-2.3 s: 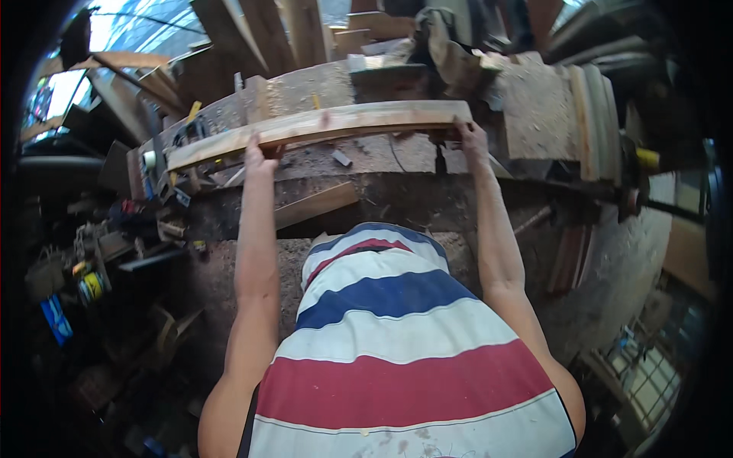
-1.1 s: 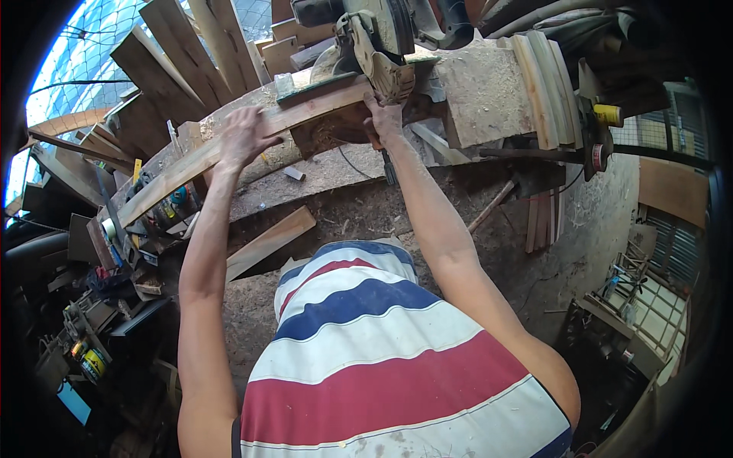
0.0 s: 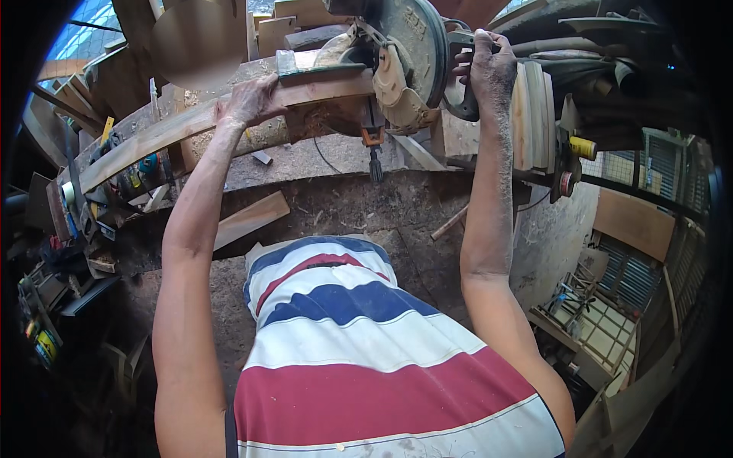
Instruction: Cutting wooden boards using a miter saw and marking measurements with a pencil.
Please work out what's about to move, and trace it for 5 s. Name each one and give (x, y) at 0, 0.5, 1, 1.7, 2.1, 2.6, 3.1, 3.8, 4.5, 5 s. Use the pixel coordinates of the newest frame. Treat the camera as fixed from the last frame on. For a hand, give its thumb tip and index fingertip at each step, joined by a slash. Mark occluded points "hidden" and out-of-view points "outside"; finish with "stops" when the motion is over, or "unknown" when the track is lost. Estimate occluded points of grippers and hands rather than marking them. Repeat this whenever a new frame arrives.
long wooden board: (221, 112) (216, 113) (218, 114) (219, 113) (220, 113) (220, 112) (219, 113) (220, 112) (228, 107) (234, 93)
miter saw: (407, 55) (406, 65) (406, 65) (412, 59) (410, 65) (406, 68) (402, 75) (396, 84) (410, 52) (403, 32)
right hand: (479, 27)/(475, 33) (478, 45)/(472, 51) (493, 50)/(476, 51) (501, 40)/(469, 37) (506, 56)/(469, 50) (501, 62)/(467, 54) (495, 73)/(467, 60) (482, 96)/(459, 79) outside/(470, 9) outside

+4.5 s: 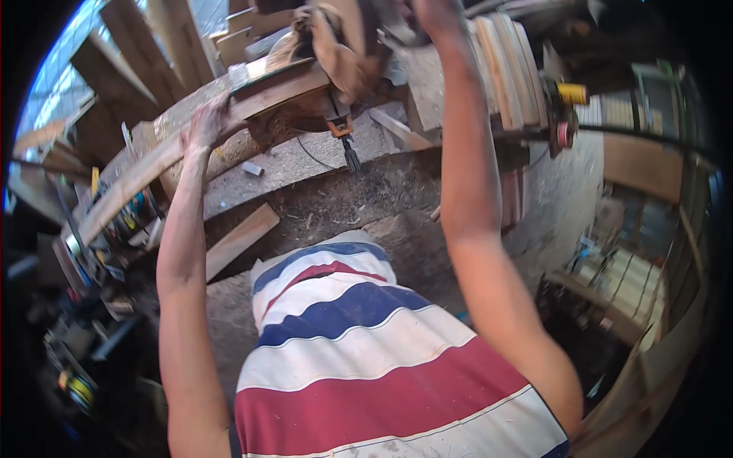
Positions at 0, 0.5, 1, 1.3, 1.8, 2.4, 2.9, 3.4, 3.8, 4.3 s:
long wooden board: (195, 135) (197, 120) (182, 143) (182, 143) (182, 143) (182, 143) (189, 139) (219, 162) (208, 184) (272, 259)
miter saw: (344, 34) (336, 16) (340, 31) stops
yellow pencil: hidden hidden (217, 149) (218, 145) (261, 196) (365, 217) (359, 233) hidden hidden hidden
left hand: (247, 118)/(229, 94) (242, 121)/(223, 90) (192, 183)/(187, 188) (225, 146)/(218, 153) (265, 222)/(258, 217) (243, 250)/(227, 218) (215, 148)/(195, 124) (225, 177)/(212, 148) (197, 197)/(193, 167) (267, 270)/(257, 254)
right hand: outside outside (388, 235)/(389, 232) (362, 216)/(364, 208) (252, 196)/(259, 209) (364, 209)/(365, 207) (355, 220)/(355, 220) (371, 158)/(372, 154) (353, 168)/(349, 167) (381, 185)/(385, 186)

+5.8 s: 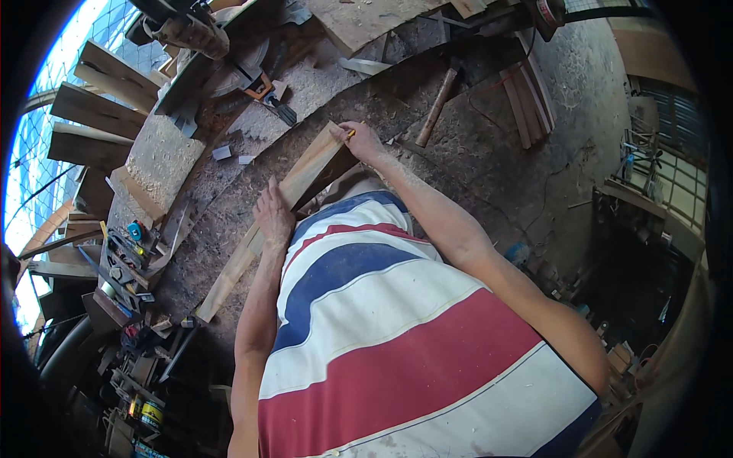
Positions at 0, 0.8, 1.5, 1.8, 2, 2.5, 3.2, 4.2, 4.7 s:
long wooden board: (254, 238) (246, 230) (259, 204) (263, 202) (260, 203) (237, 240) (248, 223) (247, 229) (246, 231)
short wooden board: (300, 175) (295, 170) (301, 159) (302, 156) (301, 157) (296, 175) (286, 186) (301, 169) (301, 169)
left hand: (291, 202)/(276, 176) (289, 199)/(275, 168) (332, 151)/(323, 122) (331, 152)/(322, 123) (332, 151)/(323, 123) (263, 213)/(253, 189) (272, 191)/(266, 184) (270, 202)/(265, 189) (270, 204)/(265, 196)
right hand: (333, 127)/(341, 123) (333, 124)/(339, 120) (333, 136)/(343, 129) (333, 137)/(341, 131) (332, 137)/(341, 132) (340, 132)/(346, 127) (347, 112)/(369, 113) (338, 113)/(343, 114) (348, 110)/(356, 111)

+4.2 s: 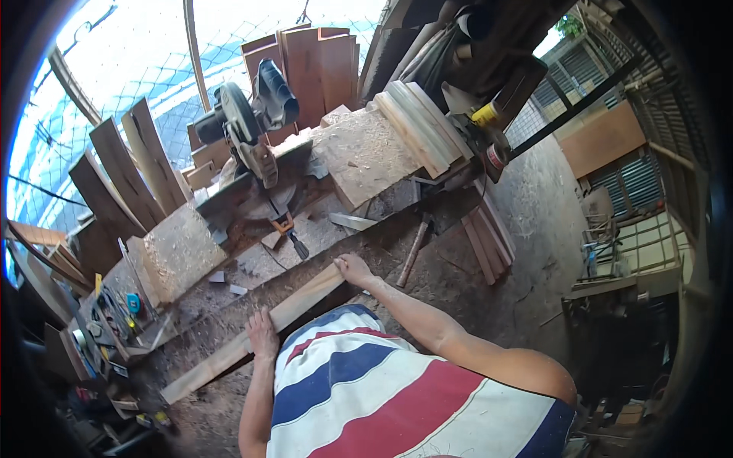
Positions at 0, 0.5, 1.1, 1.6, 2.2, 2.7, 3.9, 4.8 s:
long wooden board: (243, 342) (242, 343) (237, 348) (233, 349) (179, 386) (176, 388) (240, 346) (242, 341)
short wooden board: (300, 300) (301, 299) (288, 309) (299, 301) (308, 293) (315, 286) (294, 303) (292, 307)
yellow pencil: hidden hidden (312, 271) (285, 439) hidden hidden hidden (219, 329)
left hand: (267, 324)/(265, 311) (267, 326)/(264, 318) (267, 326)/(265, 318) (279, 332)/(257, 307) (280, 331)/(262, 305) (282, 330)/(266, 305) (280, 324)/(271, 310) (280, 308)/(275, 299)
right hand: (334, 258)/(337, 259) (344, 255)/(348, 257) (308, 276)/(309, 272) outside outside outside (313, 276)/(319, 273) (229, 334)/(230, 327)

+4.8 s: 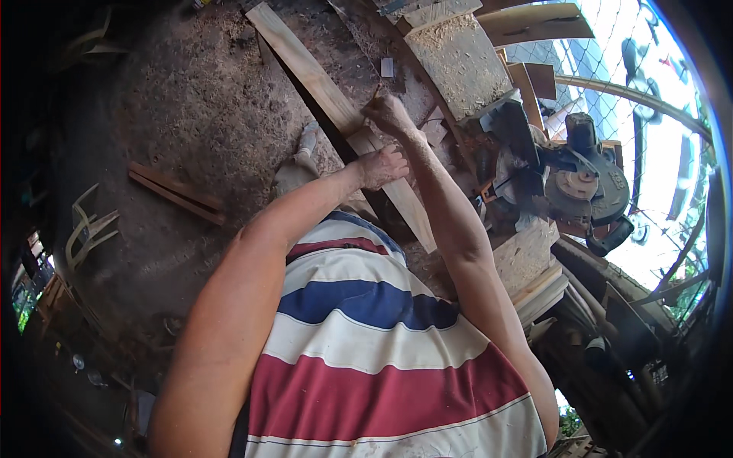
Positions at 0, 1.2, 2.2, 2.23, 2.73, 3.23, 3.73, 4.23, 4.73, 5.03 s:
long wooden board: (347, 120) (358, 136) (362, 141) (362, 142) (369, 159) (504, 160) (516, 158) (516, 155) (507, 138) (497, 123)
short wooden board: (397, 192) (412, 64) (450, 53) stops
yellow pencil: (373, 101) (482, 151) (460, 83) stops
left hand: (392, 174)/(402, 169) (383, 90)/(373, 63) (291, 92)/(321, 66) (291, 92)/(320, 66) (304, 88)/(322, 77) (463, 104)/(487, 92) (475, 104)/(513, 85) (483, 112)/(527, 91) (478, 105)/(495, 88) (474, 98)/(491, 83)
right hand: (359, 108)/(366, 107) (478, 156)/(480, 148) (414, 230)/(430, 223) (414, 232)/(430, 222) (405, 224)/(419, 210) (513, 235)/(529, 223) (525, 233)/(537, 238) (568, 242)/(570, 240) (620, 205)/(617, 215) (607, 224)/(595, 224)

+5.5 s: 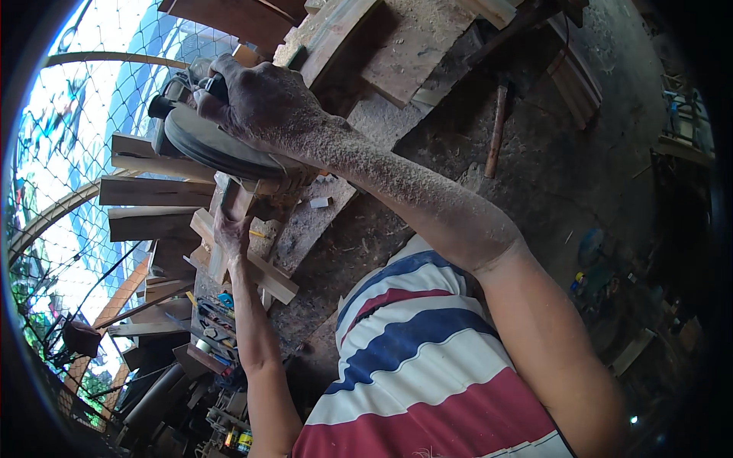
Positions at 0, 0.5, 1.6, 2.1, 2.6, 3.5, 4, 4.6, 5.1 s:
long wooden board: (240, 197) (239, 202) (246, 178) (244, 185) stops
left hand: (252, 211)/(225, 198) (250, 210)/(227, 198) (259, 177)/(227, 163) (256, 181)/(222, 169) (257, 181)/(223, 167) (257, 181)/(223, 167) (253, 183)/(228, 167) (252, 180)/(228, 169) (247, 183)/(230, 169)
right hand: (194, 101)/(225, 68) (198, 104)/(226, 69) (175, 73)/(210, 89) (192, 80)/(226, 93) (202, 91)/(225, 78) (211, 91)/(225, 84) (227, 97)/(226, 84) (224, 90)/(247, 99) (234, 91)/(249, 99)

